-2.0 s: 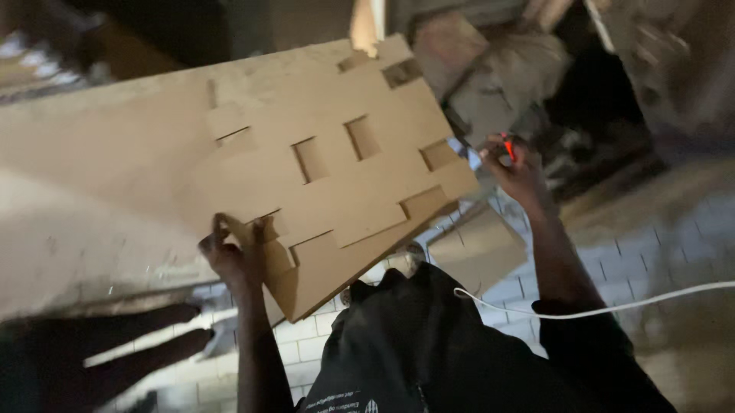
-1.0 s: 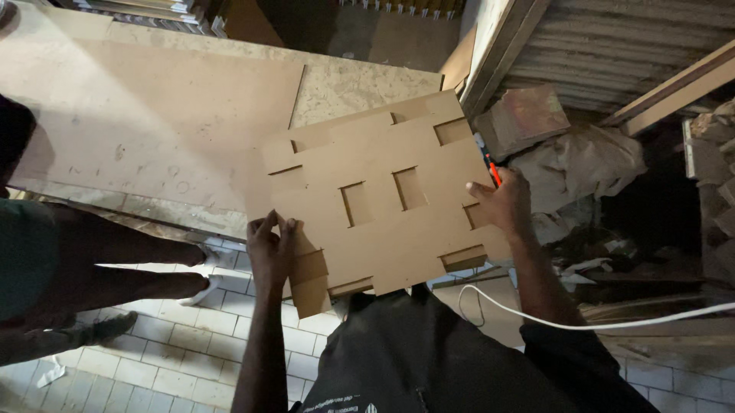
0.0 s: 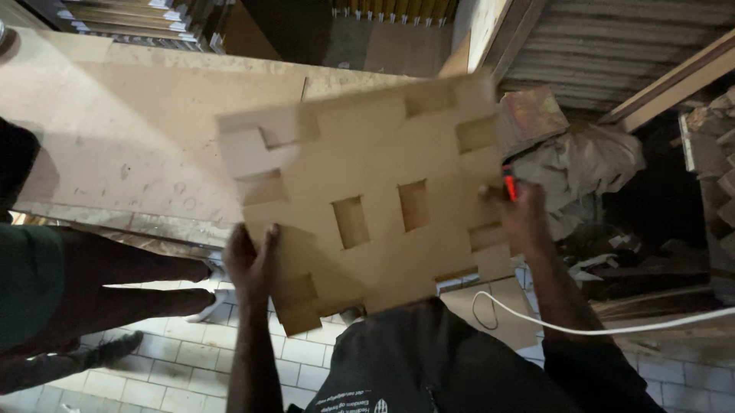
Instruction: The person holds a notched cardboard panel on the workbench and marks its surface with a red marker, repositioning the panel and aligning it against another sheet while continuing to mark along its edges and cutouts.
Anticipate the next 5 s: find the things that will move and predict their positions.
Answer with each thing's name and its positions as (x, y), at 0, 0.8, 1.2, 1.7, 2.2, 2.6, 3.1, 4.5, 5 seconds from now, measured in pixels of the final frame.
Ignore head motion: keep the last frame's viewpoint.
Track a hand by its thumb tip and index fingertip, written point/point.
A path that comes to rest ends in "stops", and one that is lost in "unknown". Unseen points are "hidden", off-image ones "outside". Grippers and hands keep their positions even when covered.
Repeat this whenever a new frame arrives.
notched cardboard template panel: (379, 209) (390, 180) (391, 167) (388, 164) (372, 202) (371, 217) (366, 221) (346, 231) (346, 231)
red pencil: (510, 186) (523, 190) (526, 183) (518, 175) (486, 170) (476, 171) (376, 174) (315, 277) (311, 280)
small red pencil sharpener: hidden (263, 248) (264, 246) hidden hidden hidden hidden (298, 288) (287, 288)
plain cardboard sheet: (390, 209) (400, 176) (402, 163) (402, 161) (386, 195) (383, 210) (370, 214) stops
left hand: (271, 229)/(266, 225) (285, 223)/(258, 216) (292, 221)/(250, 209) (293, 208)/(253, 200) (308, 237)/(276, 239) (315, 250)/(282, 259) (316, 246)/(307, 219) (310, 290)/(294, 278) (299, 292)/(283, 279)
right hand: (480, 191)/(494, 197) (501, 184)/(515, 177) (491, 174)/(508, 160) (493, 167)/(509, 164) (458, 186)/(488, 186) (461, 190)/(477, 174) (377, 165)/(373, 169) (329, 275)/(321, 268) (319, 287)/(315, 274)

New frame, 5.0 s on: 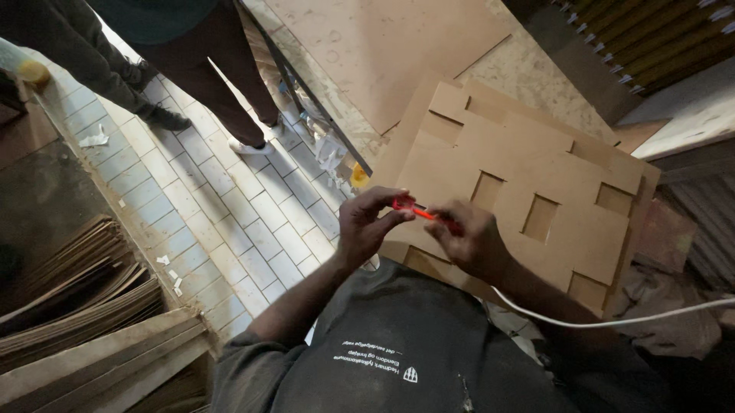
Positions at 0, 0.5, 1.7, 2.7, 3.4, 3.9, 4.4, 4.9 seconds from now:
notched cardboard template panel: (514, 204) (514, 204) (514, 204) (507, 200) (498, 190) (500, 190) (488, 189) (489, 190)
red pencil: (430, 216) (414, 212) (430, 216) (506, 108) (519, 103) (515, 89) (474, 114) (473, 115)
small red pencil sharpener: (402, 203) (393, 205) (286, 191) hidden hidden hidden hidden hidden
left hand: (408, 216)/(406, 194) (395, 214)/(395, 193) (298, 185)/(296, 187) (475, 192)/(474, 174) (475, 189)/(468, 172) (473, 186)/(467, 168) (466, 183)/(465, 165) (463, 182)/(462, 163)
right hand: (432, 228)/(438, 214) (421, 217)/(422, 210) (436, 220)/(428, 209) (503, 100)/(494, 103) (508, 107)/(515, 105) (506, 84)/(507, 97) (466, 113)/(464, 112) (464, 114)/(463, 127)

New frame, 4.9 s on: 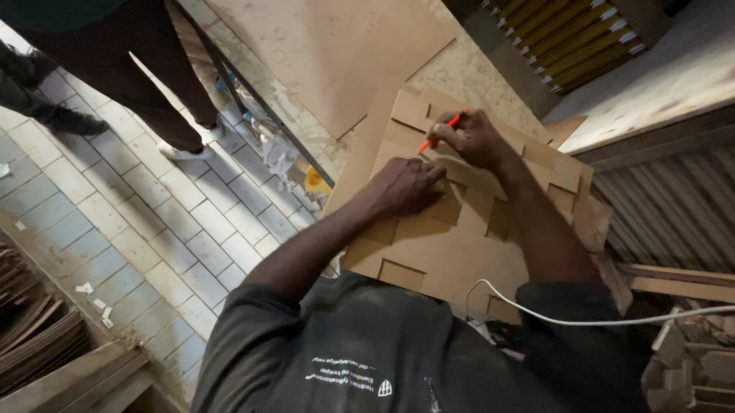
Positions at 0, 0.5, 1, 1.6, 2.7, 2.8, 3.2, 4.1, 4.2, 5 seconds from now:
red pencil: (443, 130) (464, 152) (418, 240) (400, 233) (416, 198) (418, 200) (408, 278) (439, 295) (482, 237) (491, 222)
left hand: (438, 197)/(436, 178) (438, 194)/(440, 179) (429, 197)/(435, 180) (429, 197)/(433, 181) (428, 181)/(435, 176) (429, 181)/(435, 176) (432, 196)/(434, 178) (431, 198)/(433, 179) (433, 193)/(437, 177) (436, 189)/(441, 177)
right hand: (435, 129)/(434, 141) (458, 149)/(455, 155) (409, 244)/(405, 231) (389, 237)/(380, 223) (409, 218)/(409, 211) (410, 219)/(411, 210) (397, 277)/(398, 274) (433, 293)/(436, 291) (469, 237)/(474, 231) (477, 216)/(475, 225)

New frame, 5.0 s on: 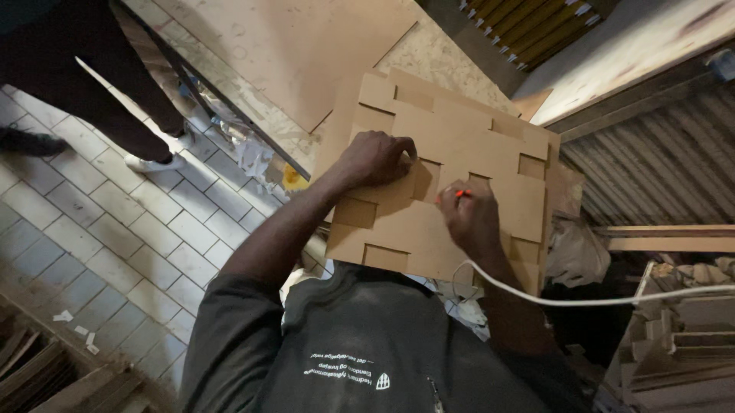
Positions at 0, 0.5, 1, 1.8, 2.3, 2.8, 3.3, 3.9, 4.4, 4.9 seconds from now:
red pencil: (459, 194) (447, 194) (502, 184) (496, 184) (510, 202) (516, 128) (525, 124) (542, 115) (539, 114) (543, 108)
left hand: (405, 168)/(408, 156) (405, 166)/(409, 155) (425, 181)/(441, 169) (445, 196)/(448, 181) (448, 196)/(450, 179) (446, 198)/(451, 158) stops
right hand: (446, 189)/(445, 198) (440, 191)/(434, 199) (498, 178)/(487, 179) (492, 181)/(483, 181) (491, 209)/(494, 208) (510, 119)/(501, 119) (524, 112)/(511, 121) (533, 108)/(541, 114) (532, 105)/(538, 118) (535, 98)/(534, 114)

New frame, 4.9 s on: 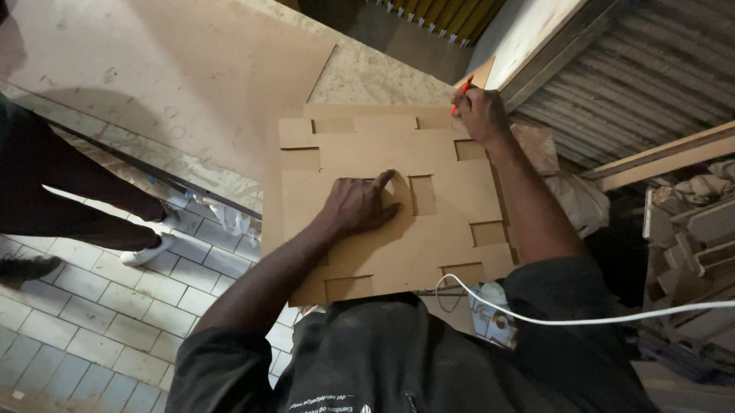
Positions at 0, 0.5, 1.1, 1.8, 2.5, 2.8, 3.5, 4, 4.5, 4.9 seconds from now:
red pencil: (462, 94) (487, 138) (484, 147) (506, 227) (506, 244) (528, 245) (501, 290) (475, 297) (429, 242) (433, 240)
left hand: (398, 208)/(392, 172) (398, 209)/(393, 171) (399, 210)/(392, 171) (400, 207)/(396, 173) (399, 210)/(392, 173) (398, 211)/(393, 176) (400, 210)/(395, 173) (397, 209)/(394, 174) (306, 176)/(317, 166) (274, 288)/(267, 257)
right hand: (449, 89)/(457, 102) (481, 130)/(474, 134) (476, 137)/(470, 146) (498, 225)/(494, 228) (498, 241)/(495, 253) (522, 239)/(526, 256) (487, 287)/(490, 289) (465, 299)/(467, 303) (428, 290)/(427, 222) (423, 293)/(418, 218)

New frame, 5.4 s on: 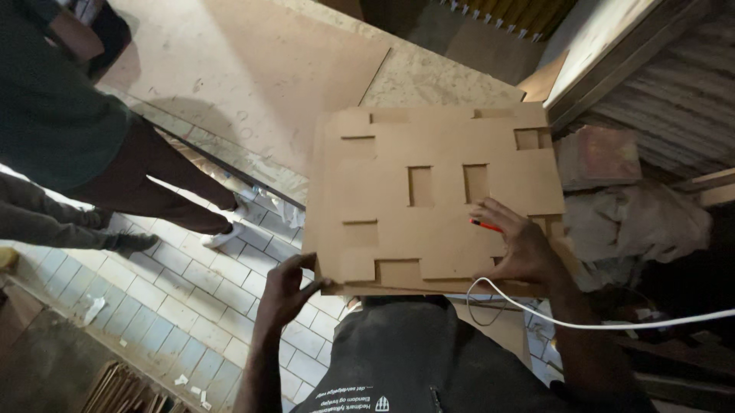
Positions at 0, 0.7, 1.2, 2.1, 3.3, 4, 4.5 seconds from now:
notched cardboard template panel: (448, 187) (471, 182) (464, 178) (447, 175) (439, 200) (456, 169) (455, 180)
red pencil: (488, 226) (506, 224) (501, 222) (481, 219) (552, 215) (592, 215) (580, 257)
plain cardboard sheet: (431, 193) (392, 211) (311, 185) (245, 144) (266, 156) stops
plain cardboard sheet: hidden (441, 290) (441, 290) (441, 290) (468, 210) (461, 198) (470, 211)
left hand: (329, 283)/(321, 256) (286, 224)/(294, 222) (234, 208)/(245, 205) (224, 177)/(237, 178) (336, 189)/(335, 197) (315, 176)/(300, 191) (325, 199)/(294, 174)
right hand: (474, 280)/(472, 211) (492, 273)/(493, 212) (480, 271)/(487, 210) (455, 269)/(468, 209) (527, 223)/(550, 207) (559, 218)/(578, 201) (557, 223)/(589, 212)

